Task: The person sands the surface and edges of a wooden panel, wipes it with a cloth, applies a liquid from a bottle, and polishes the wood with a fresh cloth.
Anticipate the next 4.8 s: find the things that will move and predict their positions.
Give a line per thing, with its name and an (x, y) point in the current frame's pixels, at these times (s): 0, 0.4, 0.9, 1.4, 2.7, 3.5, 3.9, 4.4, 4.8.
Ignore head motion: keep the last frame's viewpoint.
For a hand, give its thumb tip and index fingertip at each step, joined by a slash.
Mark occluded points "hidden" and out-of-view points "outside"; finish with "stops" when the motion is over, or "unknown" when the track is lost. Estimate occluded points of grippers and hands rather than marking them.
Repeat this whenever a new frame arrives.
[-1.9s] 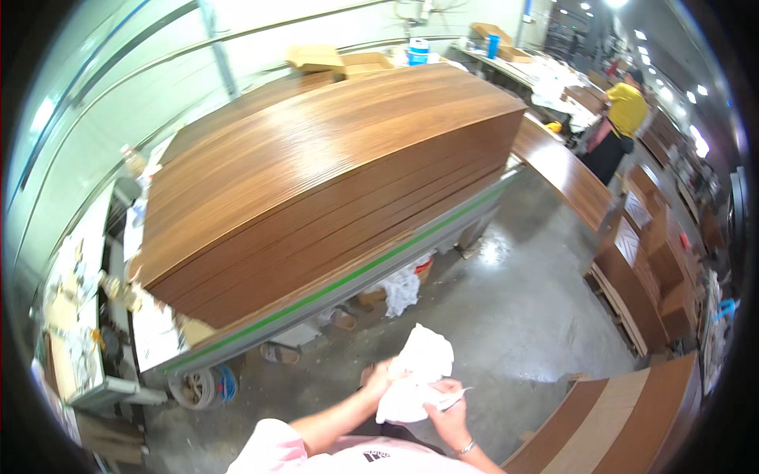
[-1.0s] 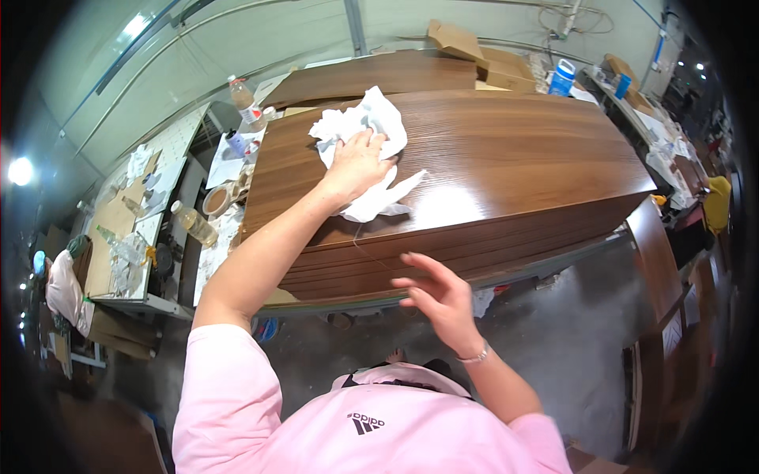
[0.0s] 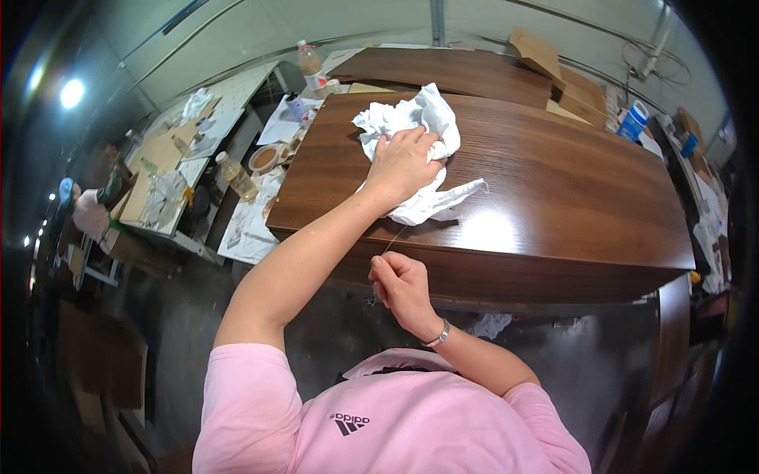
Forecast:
white cloth: (415, 152) (417, 150) (483, 201) (429, 170) (438, 137) (416, 126) (420, 140) (279, 191) (347, 194)
left hand: (438, 165)/(434, 138) (442, 164)/(438, 140) (485, 247)/(509, 207) (433, 133)/(424, 125) (454, 126)/(449, 109) (420, 104)/(419, 90) (435, 140)/(444, 126) (271, 148)/(273, 146) (255, 114)/(266, 100)
right hand: (374, 259)/(374, 281) (429, 350)/(437, 358) (544, 366)/(554, 349) (571, 201)/(566, 180) (506, 187)/(510, 162) (502, 189)/(507, 165) (503, 187)/(508, 166) (508, 182)/(508, 160) (353, 197)/(342, 147)

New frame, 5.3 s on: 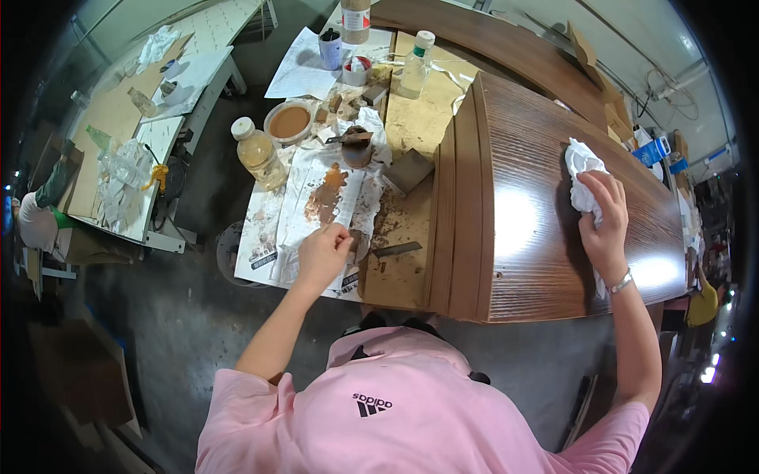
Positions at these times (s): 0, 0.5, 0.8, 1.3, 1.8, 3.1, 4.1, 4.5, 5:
white cloth: (586, 184) (589, 184) (589, 184) (591, 183) (589, 179) (463, 212) (226, 265) (232, 256) (250, 251)
small brown sanding block: hidden (390, 205) (471, 186) (474, 206) (467, 56) hidden (337, 228) stops
white-capped bottle of yellowish liquid: (260, 155) (260, 155) (260, 155) (260, 155) (260, 155) (260, 155) (232, 175) (258, 212) (266, 201)
left hand: (350, 241)/(345, 238) (389, 223)/(375, 208) (457, 205)/(447, 186) (469, 225)/(475, 189) (466, 66)/(462, 56) (452, 220)/(443, 171) (220, 273)/(210, 269) (210, 262)/(204, 240) (222, 248)/(222, 228)
right hand: (592, 215)/(581, 181) (577, 210)/(578, 185) (575, 209)/(578, 184) (572, 213)/(575, 187) (572, 214)/(575, 188) (480, 144)/(465, 114) (239, 195)/(215, 163) (282, 216)/(259, 197) (284, 203)/(271, 191)

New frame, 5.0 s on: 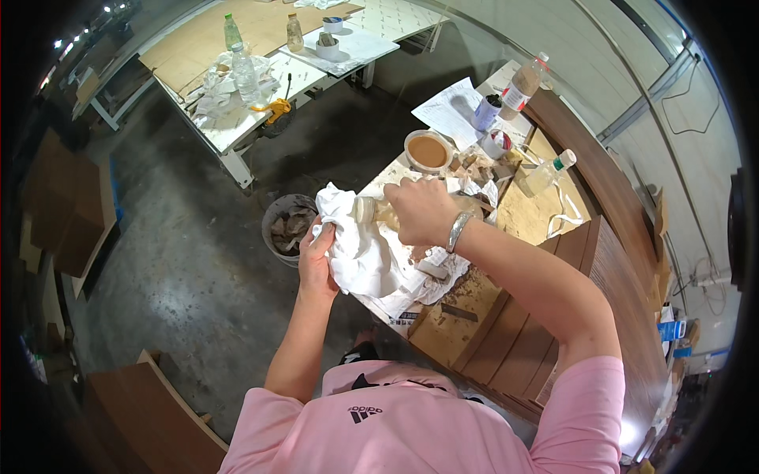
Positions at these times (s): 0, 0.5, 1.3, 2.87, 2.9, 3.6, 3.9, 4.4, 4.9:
white cloth: (353, 243) (357, 250) (327, 268) (614, 307) (608, 320) (583, 360) (573, 373) (583, 360) (595, 205)
white-capped bottle of yellowish liquid: (401, 212) (426, 203) (390, 163) (632, 325) stops
left hand: (332, 224)/(337, 205) (333, 228)/(339, 213) (297, 250)/(309, 236) (606, 328)/(616, 325) (599, 341)/(610, 340) (563, 388)/(584, 394) (544, 409)/(565, 421) (554, 406)/(567, 407) (603, 232)/(612, 215)
right hand: (409, 223)/(403, 205) (414, 217)/(408, 205) (372, 173)/(389, 147) (583, 409)/(600, 393) (582, 409)/(599, 393) (587, 410)/(602, 394) stops

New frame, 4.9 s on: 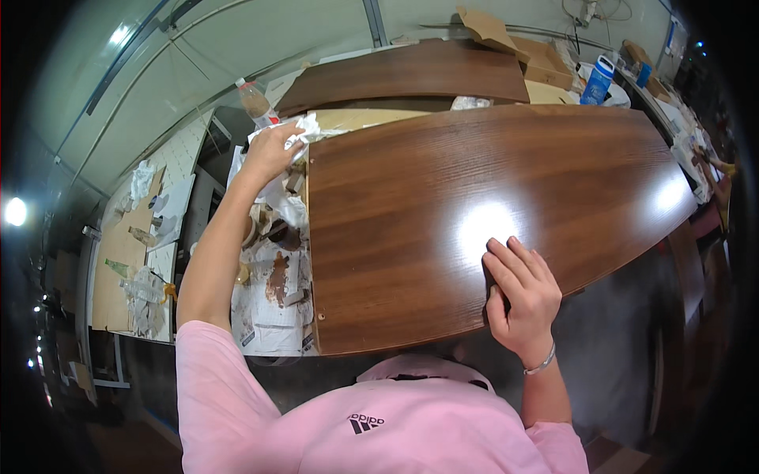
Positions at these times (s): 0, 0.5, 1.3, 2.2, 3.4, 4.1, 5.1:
white cloth: (285, 154) (375, 228) (441, 234) (618, 116) (675, 192) (624, 118) (542, 150)
left hand: (318, 152)/(319, 129) (400, 298)/(437, 270) (462, 305)/(499, 276) (649, 136)/(643, 123) (679, 221)/(685, 220) (648, 142)/(644, 126) (585, 163)/(577, 138)
right hand: (500, 287)/(491, 257) (501, 286)/(491, 257) (553, 304)/(558, 295) (641, 252)/(644, 237) stops

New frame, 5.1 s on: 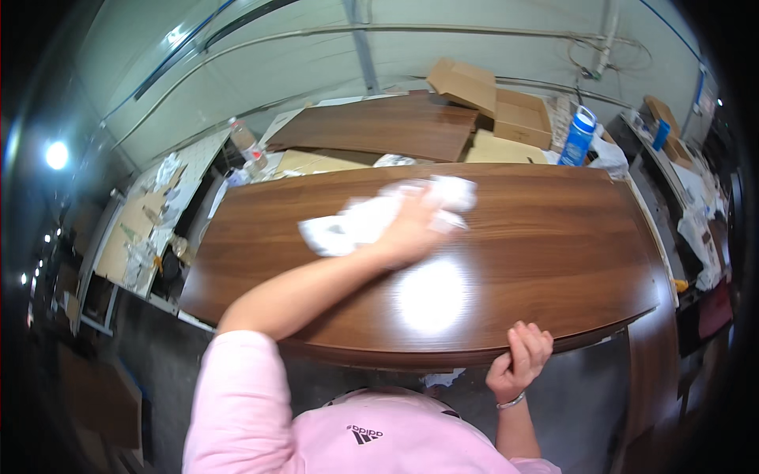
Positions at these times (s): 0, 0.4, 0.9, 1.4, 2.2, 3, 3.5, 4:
white cloth: (389, 213) (360, 294) (183, 268) (273, 331) (287, 340) (259, 315) (308, 342) (214, 318)
left hand: (453, 231)/(452, 203) (419, 342)/(441, 307) (182, 249)/(182, 237) (307, 359)/(315, 345) (320, 360)/(328, 348) (284, 331)/(285, 299) (349, 368)/(374, 349) (205, 317)/(206, 294)
right hand: (512, 353)/(513, 331) (528, 354)/(525, 327) (529, 347)/(527, 326) (535, 348)/(525, 330) (504, 316)/(499, 313) (504, 316)/(499, 313) (505, 318)/(500, 313) (497, 316)/(494, 319)

